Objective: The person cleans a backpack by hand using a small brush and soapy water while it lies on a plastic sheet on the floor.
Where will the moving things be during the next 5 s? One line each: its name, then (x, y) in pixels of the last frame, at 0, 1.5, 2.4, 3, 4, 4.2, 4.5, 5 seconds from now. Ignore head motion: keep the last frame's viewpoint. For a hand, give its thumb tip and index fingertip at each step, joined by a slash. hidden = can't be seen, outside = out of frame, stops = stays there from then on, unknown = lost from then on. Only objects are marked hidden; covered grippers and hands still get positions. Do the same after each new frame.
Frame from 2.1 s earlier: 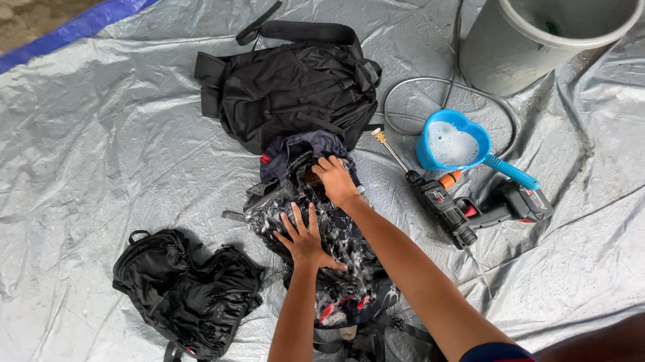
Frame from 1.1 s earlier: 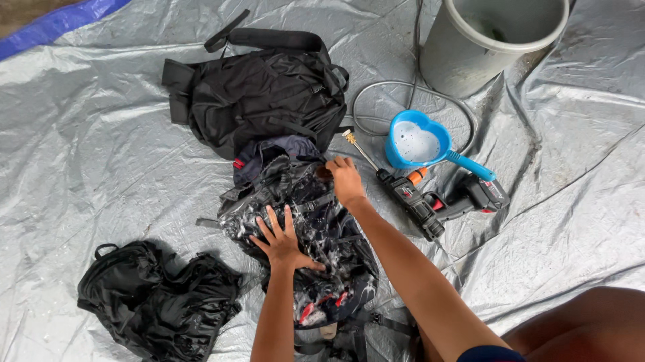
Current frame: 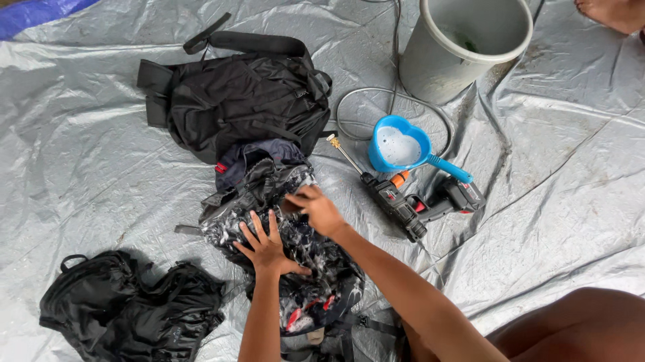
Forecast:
small brown scrubbing brush: (292, 205) (318, 186) (297, 209) (315, 192) (301, 207) (321, 192) (302, 204) (308, 224)
left hand: (311, 278)/(271, 215) (310, 273)/(271, 212) (314, 273)/(271, 213) (313, 274)/(271, 214) (315, 273)/(270, 214) (316, 275)/(271, 214) (315, 272)/(269, 214) (312, 263)/(270, 211)
right hand: (298, 216)/(282, 201) (327, 197)/(307, 180) (307, 213)/(287, 202) (326, 203)/(310, 188) (309, 214)/(292, 202) (333, 205)/(313, 185) (307, 217)/(295, 199) (304, 234)/(300, 209)

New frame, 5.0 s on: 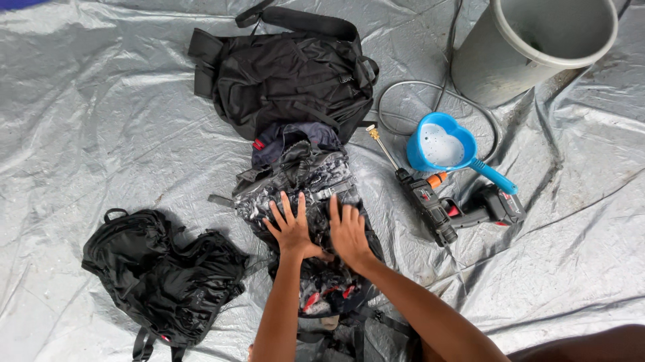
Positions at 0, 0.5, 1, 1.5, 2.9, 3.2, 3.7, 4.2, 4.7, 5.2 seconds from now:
small brown scrubbing brush: (338, 213) (328, 210) (329, 218) (333, 220) (337, 188) (333, 215) (329, 211) (304, 183) (300, 185) (318, 185)
right hand: (332, 223)/(332, 197) (320, 222)/(316, 198) (323, 230)/(318, 207) (326, 238)/(324, 213) (328, 201)/(329, 175) (326, 230)/(318, 206) (321, 228)/(317, 208) (304, 194)/(297, 177) (301, 195)/(290, 177) (325, 198)/(317, 182)

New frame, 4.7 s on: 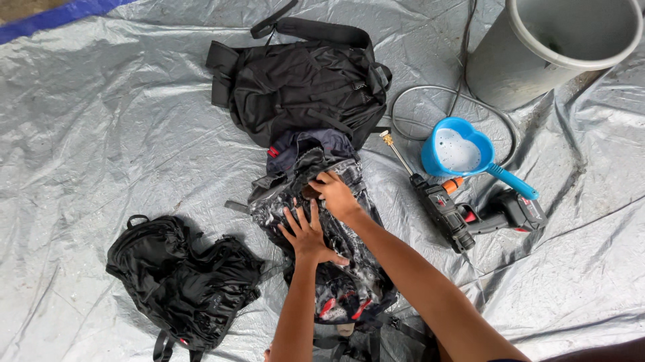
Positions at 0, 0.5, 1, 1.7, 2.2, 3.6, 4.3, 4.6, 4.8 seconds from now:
small brown scrubbing brush: (313, 190) (331, 190) (359, 192) (360, 196) (371, 224) (368, 207) (369, 214) (381, 244) (373, 212)
left hand: (349, 270)/(313, 205) (349, 267)/(313, 203) (351, 262)/(313, 200) (352, 263)/(313, 200) (349, 260)/(313, 202) (352, 272)/(338, 215) (345, 278)/(340, 221) (358, 271)/(344, 220) (354, 249)/(348, 219)
right hand: (314, 200)/(303, 183) (338, 204)/(330, 188) (353, 205)/(364, 186) (356, 213)/(361, 189) (368, 242)/(369, 218) (363, 220)/(367, 199) (367, 226)/(368, 206) (375, 256)/(379, 238) (367, 222)/(372, 204)

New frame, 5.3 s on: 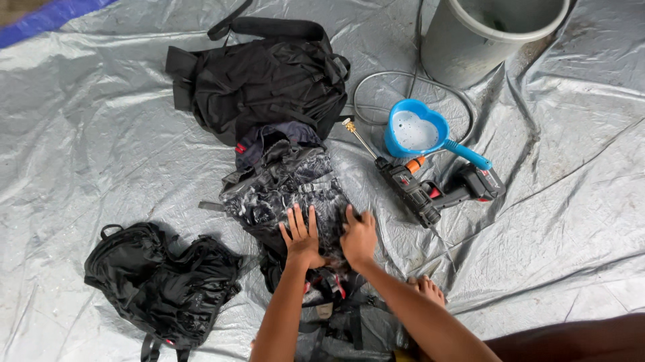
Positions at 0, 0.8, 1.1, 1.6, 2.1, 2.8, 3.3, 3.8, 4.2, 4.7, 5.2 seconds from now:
small brown scrubbing brush: (352, 216) (355, 210) (351, 250) (328, 212) (321, 188) (330, 211) (356, 217) (367, 240) (360, 246) (352, 209) (353, 196)
left hand: (318, 227)/(318, 207) (333, 236)/(317, 206) (328, 267)/(313, 214) (335, 270)/(314, 213) (339, 269)/(312, 212) (342, 262)/(313, 208) (320, 225)/(316, 206) (352, 254)/(321, 208) (342, 256)/(317, 215) (340, 250)/(315, 214) (333, 229)/(314, 207)
right hand: (346, 227)/(350, 209) (352, 223)/(350, 206) (350, 260)/(344, 237) (324, 231)/(319, 208) (315, 210)/(307, 182) (328, 226)/(320, 206) (352, 229)/(356, 205) (361, 253)/(369, 230) (357, 257)/(358, 234) (351, 228)/(345, 202) (352, 210)/(348, 186)

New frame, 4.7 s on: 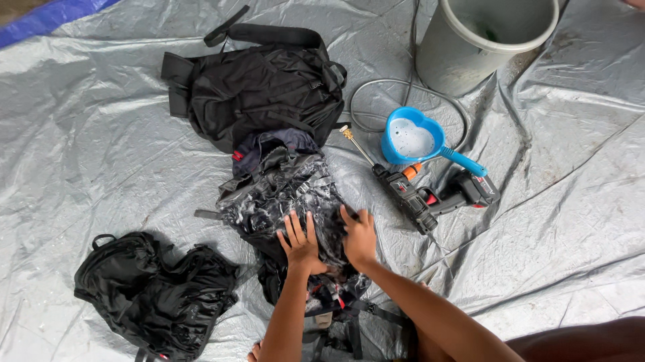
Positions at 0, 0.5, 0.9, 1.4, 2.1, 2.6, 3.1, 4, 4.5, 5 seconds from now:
small brown scrubbing brush: (349, 215) (350, 202) (356, 232) (345, 225) (352, 242) (346, 222) (337, 186) (333, 225) (312, 202) (318, 167)
left hand: (338, 257)/(313, 220) (331, 235)/(312, 213) (328, 249)/(314, 211) (348, 261)/(308, 214) (343, 273)/(308, 209) (338, 272)/(309, 212) (335, 274)/(308, 213) (334, 273)/(309, 213) (335, 276)/(309, 217) (333, 278)/(310, 221)
right hand: (348, 234)/(341, 208) (349, 216)/(345, 192) (349, 244)/(349, 221) (344, 237)/(338, 219) (347, 256)/(344, 234) (343, 237)/(338, 217) (330, 211)/(326, 180) (333, 239)/(320, 214) (313, 208)/(298, 198) (319, 180)/(305, 157)

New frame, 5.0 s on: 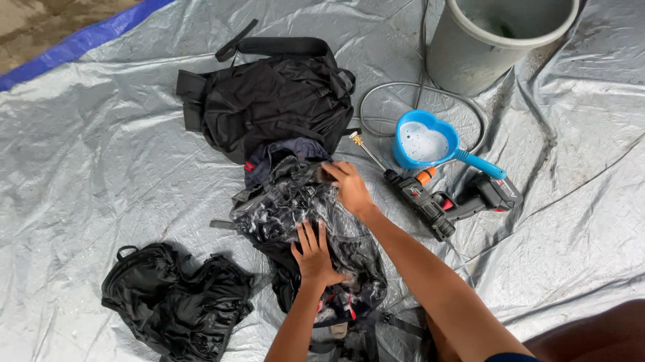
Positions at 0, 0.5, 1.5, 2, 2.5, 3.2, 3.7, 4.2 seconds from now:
small brown scrubbing brush: (328, 173) (325, 181) (329, 191) (315, 192) (291, 210) (318, 188) (286, 211) (288, 211)
left hand: (347, 284)/(322, 226) (327, 240)/(305, 211) (329, 240)/(300, 215) (328, 242)/(298, 217) (329, 241)/(296, 215) (330, 262)/(298, 217) stops
right hand: (330, 185)/(314, 163) (331, 192)/(315, 175) (330, 196)/(317, 185) (310, 202)/(298, 196) (291, 213)/(275, 202) (323, 197)/(305, 184) (288, 210)/(272, 194) (284, 214)/(272, 194)

